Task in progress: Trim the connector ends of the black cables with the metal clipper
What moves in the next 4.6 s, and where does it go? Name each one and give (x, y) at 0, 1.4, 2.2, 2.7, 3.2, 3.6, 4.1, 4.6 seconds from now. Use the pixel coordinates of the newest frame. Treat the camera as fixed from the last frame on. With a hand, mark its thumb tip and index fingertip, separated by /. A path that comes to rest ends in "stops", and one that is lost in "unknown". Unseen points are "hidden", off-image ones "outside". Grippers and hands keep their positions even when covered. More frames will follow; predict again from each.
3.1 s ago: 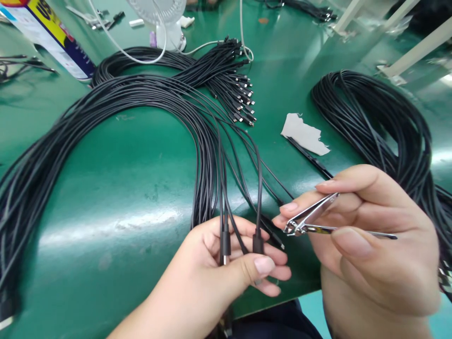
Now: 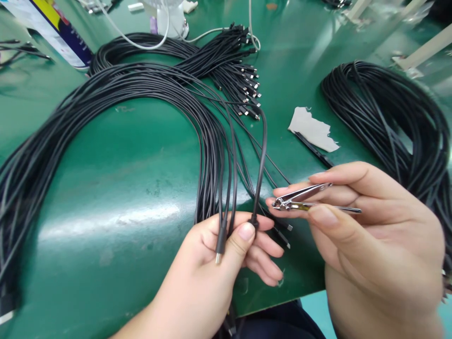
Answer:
metal nail clipper: (298, 201) (332, 197) (292, 216) (290, 217) (297, 213) (287, 225) (279, 228) (288, 220)
left hand: (263, 218)/(273, 226) (286, 236)/(275, 205) (285, 229)/(277, 245) (272, 228)/(272, 244) (275, 231)/(275, 241) (281, 248)/(247, 244) (280, 248)/(242, 246) (278, 248)/(242, 245)
right hand: (299, 204)/(315, 184) (355, 201)/(354, 173) (296, 221)/(310, 194) (291, 225)/(312, 197) (298, 216)/(323, 194) (289, 238)/(319, 203) (278, 248)/(303, 211) (275, 263)/(301, 191)

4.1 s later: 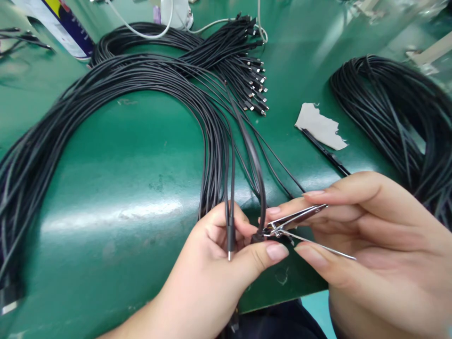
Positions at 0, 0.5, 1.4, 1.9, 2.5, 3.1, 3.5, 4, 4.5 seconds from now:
metal nail clipper: (288, 225) (300, 217) (289, 226) (288, 226) (289, 226) (297, 226) (288, 226) stops
right hand: (286, 246)/(316, 208) (287, 262)/(315, 187) (287, 238)/(314, 201) (288, 239)/(316, 205) (286, 235)/(311, 201) (294, 236)/(317, 196) (287, 237)/(314, 208) (287, 239)/(309, 206) (287, 231)/(308, 210)

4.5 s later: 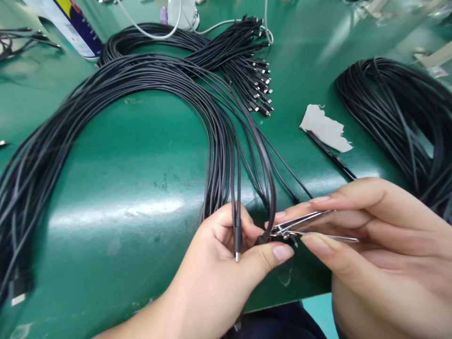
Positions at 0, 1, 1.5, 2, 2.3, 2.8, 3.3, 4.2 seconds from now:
metal nail clipper: (294, 227) (317, 236) outside (342, 201) (286, 178) (277, 182) (277, 183) (279, 189)
bunch of black cables: (236, 191) (242, 186) (238, 186) (234, 186) (224, 176) stops
left hand: (291, 246)/(253, 244) (291, 234)/(272, 196) (292, 236)/(267, 227) (278, 215)/(272, 217) (267, 208)/(259, 210) (265, 208)/(262, 210) stops
right hand: (293, 232)/(316, 210) (351, 247)/(332, 210) unknown

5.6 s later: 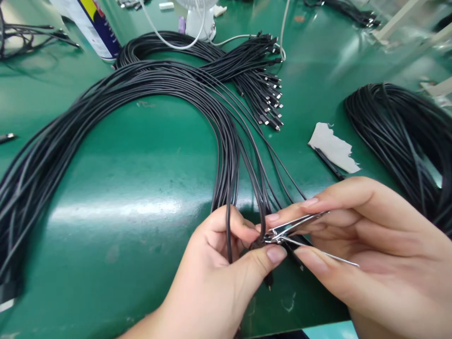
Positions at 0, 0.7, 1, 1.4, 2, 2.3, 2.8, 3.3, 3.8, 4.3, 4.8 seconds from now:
metal nail clipper: (288, 232) (357, 192) (350, 191) (412, 195) (315, 233) (313, 234) (313, 234) (317, 221) (318, 223) (326, 228) (343, 221)
bunch of black cables: (230, 193) (245, 195) (270, 214) (302, 210) (283, 203) (285, 204) (286, 204) (285, 203) (294, 202) (297, 203) (294, 199)
left hand: (289, 250)/(246, 247) (316, 283)/(276, 233) outside/(312, 276) (300, 266)/(290, 251) (292, 255)/(271, 249) (295, 260)/(274, 255) (291, 256)/(275, 250) (275, 237)/(285, 236) (290, 247)/(295, 238) (284, 246)/(295, 241) (289, 249)/(297, 249)
right hand: (288, 248)/(308, 215) (387, 196)/(388, 172) (371, 190)/(370, 169) unknown

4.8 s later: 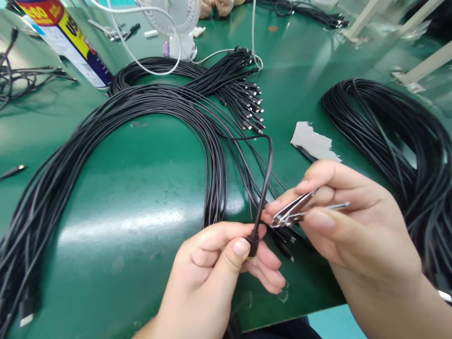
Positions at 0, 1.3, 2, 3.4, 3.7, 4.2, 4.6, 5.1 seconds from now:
metal nail clipper: (292, 212) (269, 185) (239, 162) (272, 136) (242, 166) (296, 163) (250, 188) (252, 189)
bunch of black cables: (263, 198) (212, 179) (206, 181) (263, 212) (257, 231) (210, 180) stops
left hand: (259, 240)/(267, 240) (223, 194)/(213, 186) (221, 187)/(221, 190) (277, 228)/(264, 223) (296, 249)/(275, 253) (231, 209)/(240, 216) (226, 214)/(232, 219) (230, 212)/(228, 221)
right hand: (307, 218)/(311, 201) (270, 180)/(267, 181) (245, 153)/(240, 156) (286, 123)/(280, 129) (233, 164)/(254, 152) unknown

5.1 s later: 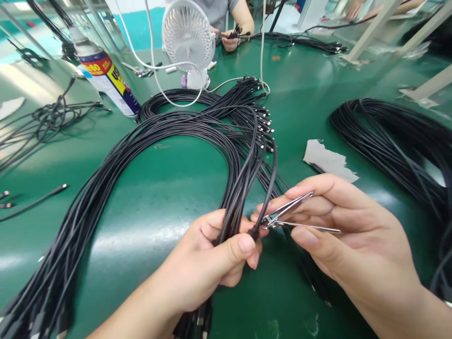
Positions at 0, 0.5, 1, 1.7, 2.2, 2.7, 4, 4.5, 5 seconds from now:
metal nail clipper: (282, 215) (284, 215) (286, 217) (292, 219) (281, 229) (276, 232) (328, 190) (330, 176) (292, 227)
bunch of black cables: (237, 201) (237, 200) (238, 201) (238, 200) (228, 200) (226, 200) (254, 215) (264, 223) (261, 218)
left hand: (261, 234)/(257, 242) (264, 235)/(253, 252) (265, 236)/(254, 249) (264, 234)/(263, 240) (281, 252)/(238, 241) (288, 264)/(239, 242) (290, 264)/(278, 237) (285, 279)/(293, 228) (287, 261)/(284, 257)
right hand: (295, 230)/(300, 204) (286, 227)/(293, 201) (283, 226)/(290, 206) (300, 224)/(304, 202) (278, 244)/(294, 215) (282, 248)/(290, 221) (310, 200)/(321, 190) (315, 181)/(321, 173) (289, 243)/(291, 222)

